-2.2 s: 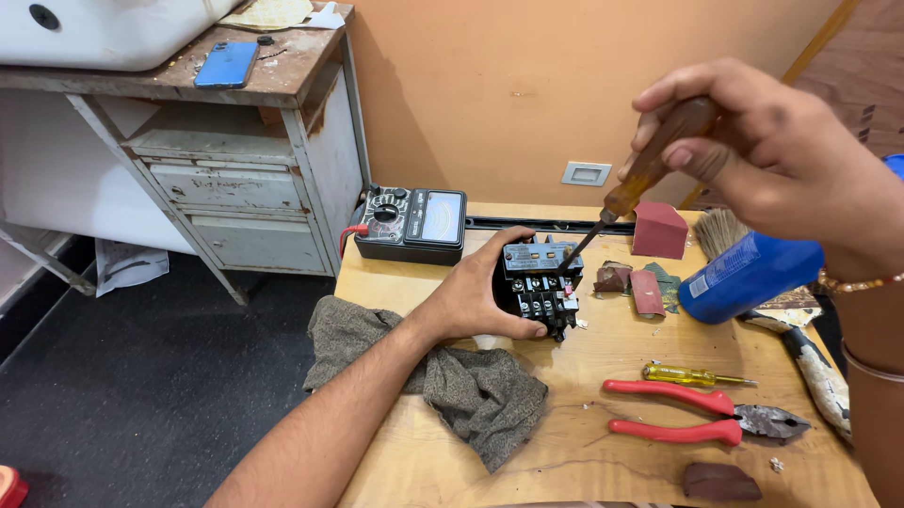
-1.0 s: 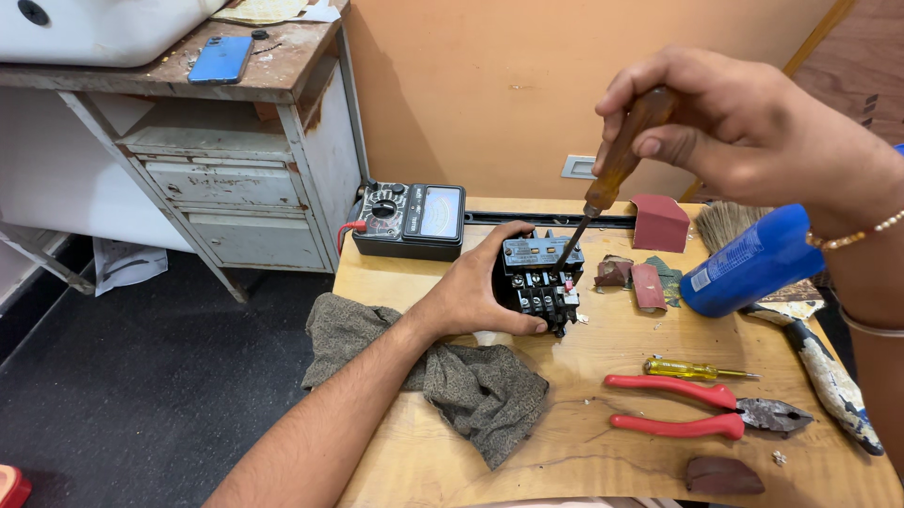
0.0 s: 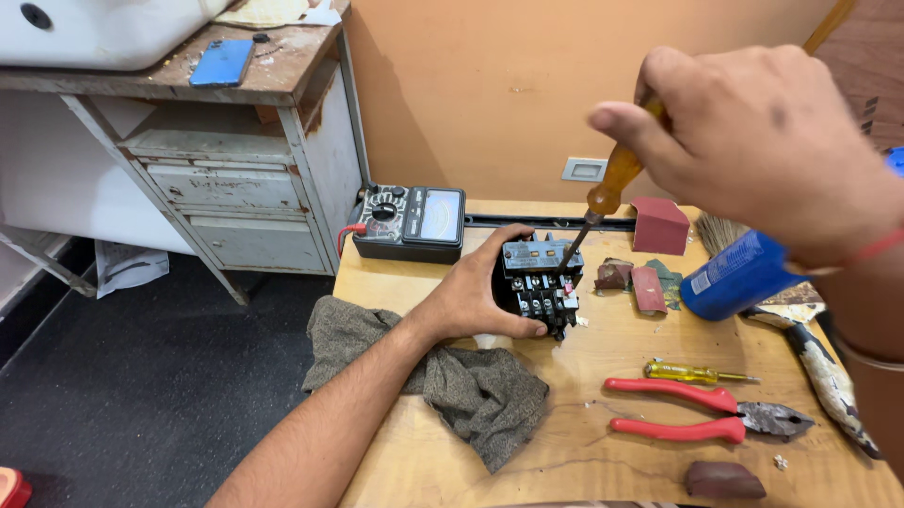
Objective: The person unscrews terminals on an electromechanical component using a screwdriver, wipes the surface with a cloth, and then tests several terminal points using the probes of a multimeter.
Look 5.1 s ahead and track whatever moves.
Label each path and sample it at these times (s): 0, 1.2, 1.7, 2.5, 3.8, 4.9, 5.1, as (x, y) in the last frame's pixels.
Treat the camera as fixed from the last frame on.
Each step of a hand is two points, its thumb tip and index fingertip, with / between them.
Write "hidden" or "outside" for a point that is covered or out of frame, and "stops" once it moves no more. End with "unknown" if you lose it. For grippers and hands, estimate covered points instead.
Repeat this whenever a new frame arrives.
amber-handled screwdriver: (613, 183) (605, 182) (598, 182) (589, 191) (598, 219) (590, 209) (597, 205)
left hand: (537, 334)/(532, 230) (538, 329)/(530, 228) (539, 333)/(531, 230) (539, 335)/(532, 233) (544, 335)/(533, 238) (561, 321)/(509, 231) (561, 326)/(510, 233)
right hand: (610, 127)/(653, 108) (608, 150)/(587, 110) (603, 139)/(589, 83) (601, 158)/(585, 123) (598, 128)/(631, 177) (589, 96)/(614, 148) (611, 89)/(638, 134)

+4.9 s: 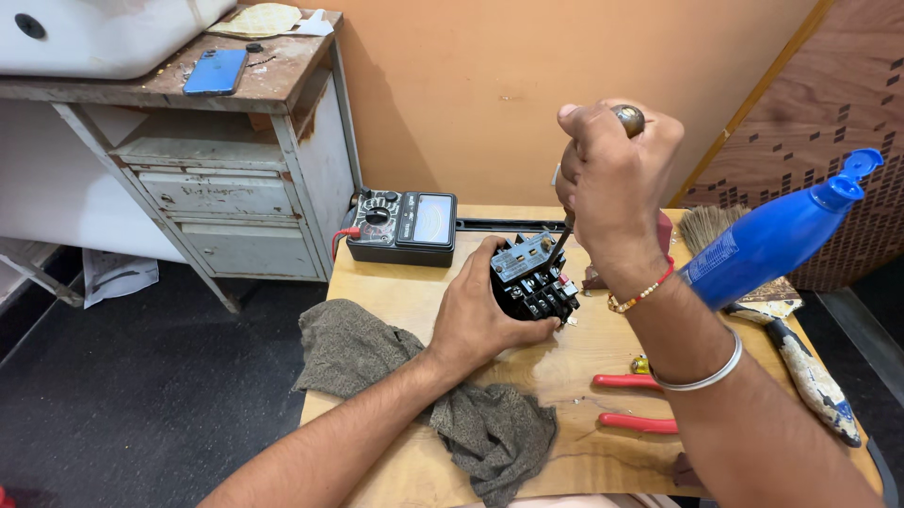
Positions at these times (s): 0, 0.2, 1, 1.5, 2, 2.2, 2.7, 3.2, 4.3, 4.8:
black electrical contactor: (531, 279) (534, 282) (469, 247) (449, 233) (456, 238) (457, 244) (478, 262) (460, 285) (510, 313) (431, 249)
amber-handled screwdriver: (576, 216) (583, 211) (550, 229) (515, 320) stops
grey-brown cloth: (449, 406) (449, 406) (449, 406) (392, 388) (527, 297) (507, 296) (552, 295) (442, 242) (489, 212) (511, 272)
left hand: (552, 325)/(499, 238) (552, 330)/(501, 240) (488, 304)/(439, 193) (429, 233)/(433, 203) (495, 292)/(425, 199) (498, 301)/(429, 209) (509, 327)/(456, 221) (517, 332)/(451, 224) (539, 372)/(449, 295) (339, 242)/(438, 195)
right hand: (573, 107)/(598, 157) (594, 100)/(621, 143) (555, 303)/(524, 286) (499, 447)/(457, 419) (567, 240)/(571, 219) (511, 267)/(518, 239) (581, 242)/(574, 231) (472, 236)/(480, 207) (529, 194)/(485, 221) (561, 177)/(520, 216)

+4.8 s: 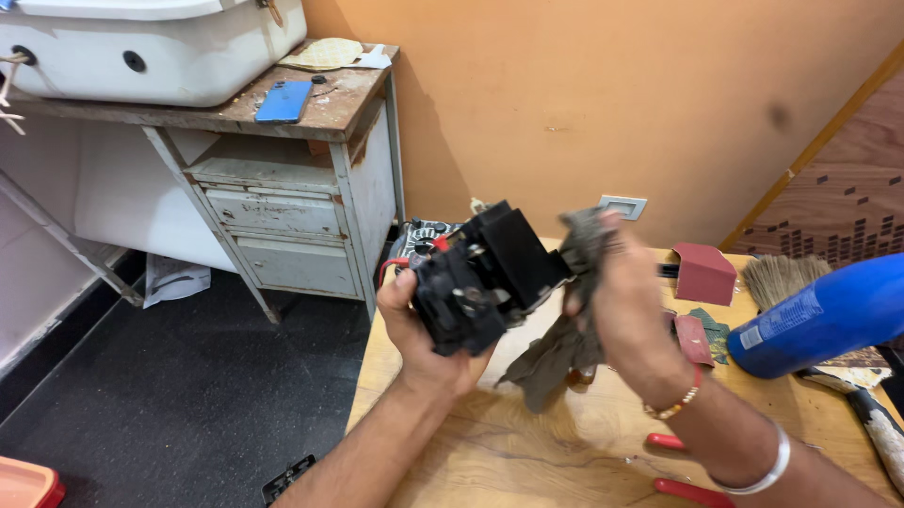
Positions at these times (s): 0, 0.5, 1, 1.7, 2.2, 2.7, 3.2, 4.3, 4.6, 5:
black electrical contactor: (484, 278) (467, 311) (507, 304) (467, 274) (455, 268) (419, 269) (263, 301) (415, 327) (606, 372) (624, 357)
grey-brown cloth: (572, 310) (505, 275) (606, 226) (549, 297) (489, 346) (520, 306) (762, 308) (867, 393) (762, 251) (679, 288)
left hand: (398, 267)/(494, 224) (423, 270)/(493, 240) (425, 269)/(529, 255) (392, 257)/(489, 223) (392, 268)/(465, 238) (311, 270)/(398, 233) (184, 294)/(244, 262) (454, 367)/(384, 296) (624, 460)/(583, 311) (649, 435)/(598, 305)
right hand: (616, 212)/(569, 247) (495, 260)/(508, 188) (638, 144)/(589, 176) (592, 299)/(560, 257) (495, 357)/(512, 239) (574, 362)/(554, 332) (796, 280)/(801, 253) (800, 392)/(802, 386) (800, 247)/(776, 256) (686, 316)/(688, 283)

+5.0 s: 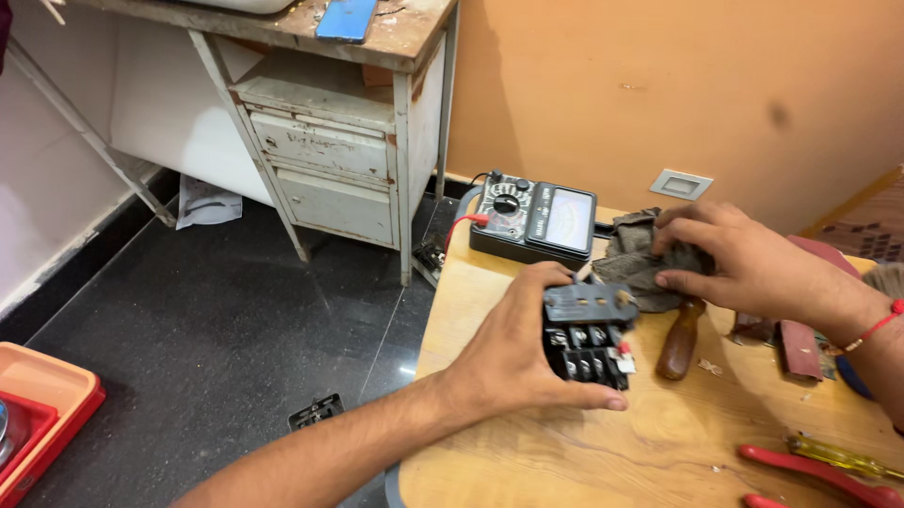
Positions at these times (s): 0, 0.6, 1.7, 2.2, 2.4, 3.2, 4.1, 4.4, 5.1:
black electrical contactor: (586, 333) (510, 311) (454, 289) (482, 311) stops
grey-brown cloth: (650, 258) (540, 251) stops
black analog multimeter: (534, 220) (534, 220) (412, 236) (422, 249) (410, 258) (402, 285) (368, 249) (393, 272) (393, 272)
red test probe with lead: hidden hidden hidden hidden hidden hidden (670, 429) (664, 434) (605, 359)
black test probe with lead: hidden hidden hidden hidden hidden (703, 372) (557, 311) (543, 326) (470, 263)
left hand: (610, 411)/(563, 280) (383, 249)/(362, 180) (342, 258)/(341, 255) (347, 268)/(346, 265) (336, 288)/(322, 285) (363, 358)/(372, 232) (379, 319)/(324, 209) (543, 379)/(520, 312) (409, 281)/(419, 298)
right hand: (657, 287)/(661, 253) (569, 379)/(554, 315) (447, 369)/(442, 322) (315, 422)/(311, 408) (383, 445)/(384, 460) (660, 397)/(616, 367) (538, 321)/(533, 299) (543, 331)/(536, 297) (586, 314)/(596, 302)

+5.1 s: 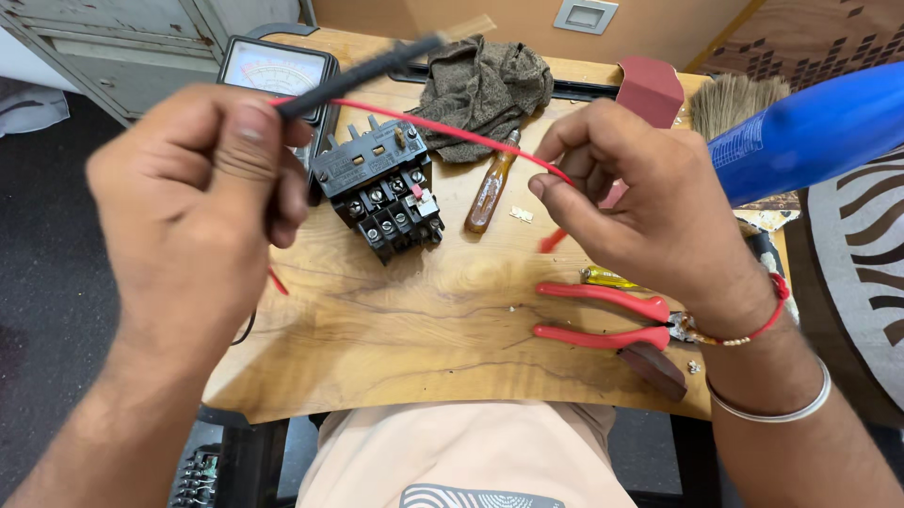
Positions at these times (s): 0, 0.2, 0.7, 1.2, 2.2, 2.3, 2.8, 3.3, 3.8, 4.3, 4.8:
red test probe with lead: (557, 237) (594, 272) (562, 259) (530, 245) (501, 219) (501, 218) (506, 221) (497, 217) (477, 209) (427, 122) (576, 186)
black test probe with lead: (360, 75) (306, 56) (432, 153) (522, 208) (570, 230) (570, 230) (570, 230) (570, 230) (570, 230) (577, 226) (583, 167)
left hand: (269, 106)/(301, 142) (223, 91)/(273, 140) (370, 201)/(373, 193) (478, 265)/(438, 250) (442, 219)/(438, 213) (445, 227)/(440, 221) (453, 235)/(449, 225) (446, 233)/(440, 224) (428, 218)/(424, 208) (374, 179)/(381, 179) (499, 290)/(504, 266)
right hand: (540, 180)/(554, 164) (542, 194)/(557, 183) (560, 170)/(541, 164) (512, 187)/(492, 174) (725, 169)/(855, 73) (720, 172)/(845, 78) (697, 201)/(799, 121) (676, 209)/(748, 136) (570, 270)/(559, 225) (572, 251)/(548, 229) (547, 233)/(535, 212)

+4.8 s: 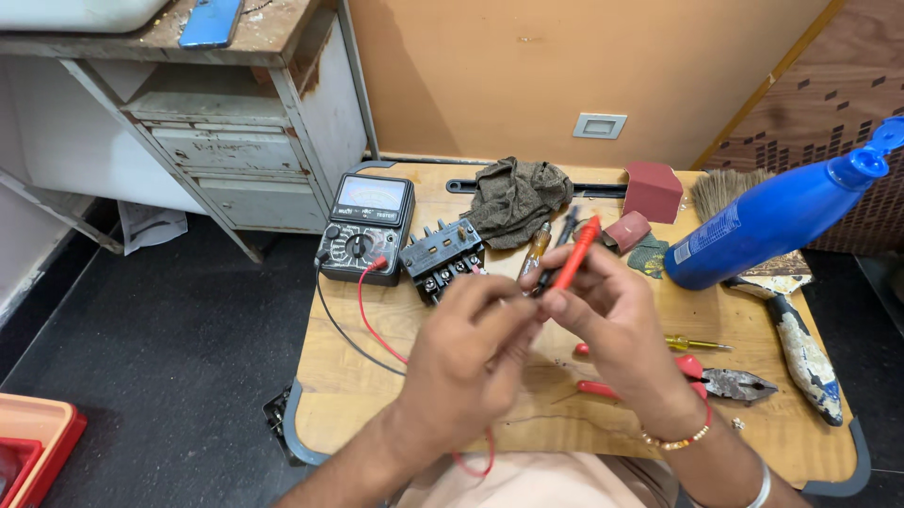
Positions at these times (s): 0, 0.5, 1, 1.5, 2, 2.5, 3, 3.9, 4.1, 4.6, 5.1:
black electrical contactor: (445, 260) (445, 260) (445, 260) (445, 260) (445, 260) (445, 260) (445, 260) (441, 282) (475, 283) (504, 257) (504, 257)
grey-brown cloth: (518, 199) (518, 199) (518, 199) (518, 199) (518, 199) (518, 199) (486, 208) (512, 187) stops
black analog multimeter: (366, 226) (366, 226) (366, 226) (366, 226) (366, 226) (366, 226) (366, 226) (384, 234) (391, 253) (408, 239) (408, 239)
red test probe with lead: (576, 254) (559, 297) (617, 229) (637, 220) (511, 294) (472, 329) (394, 301) (385, 246) (399, 272) (463, 329) (486, 328)
black test probe with lead: (559, 247) (491, 264) (292, 254) (350, 258) (384, 301) (366, 310) hidden hidden hidden hidden (395, 260)
left hand: (525, 326)/(527, 309) (508, 303)/(517, 293) (329, 258)/(337, 250) (409, 286)/(369, 245) (426, 310)/(440, 279) (425, 310)/(433, 314) (342, 277)/(358, 291) (363, 211)/(367, 228) (376, 237)/(378, 251) (434, 309)/(431, 319) (440, 298)/(440, 286)
right hand: (558, 288)/(549, 273) (546, 315)/(529, 325) (613, 254)/(585, 251) (668, 248)/(653, 235) (541, 314)/(528, 286) (483, 340)/(483, 312) (492, 253)/(469, 202) (488, 336)/(431, 267) (526, 335)/(470, 265) (520, 391)/(504, 328) (493, 343)/(492, 315)

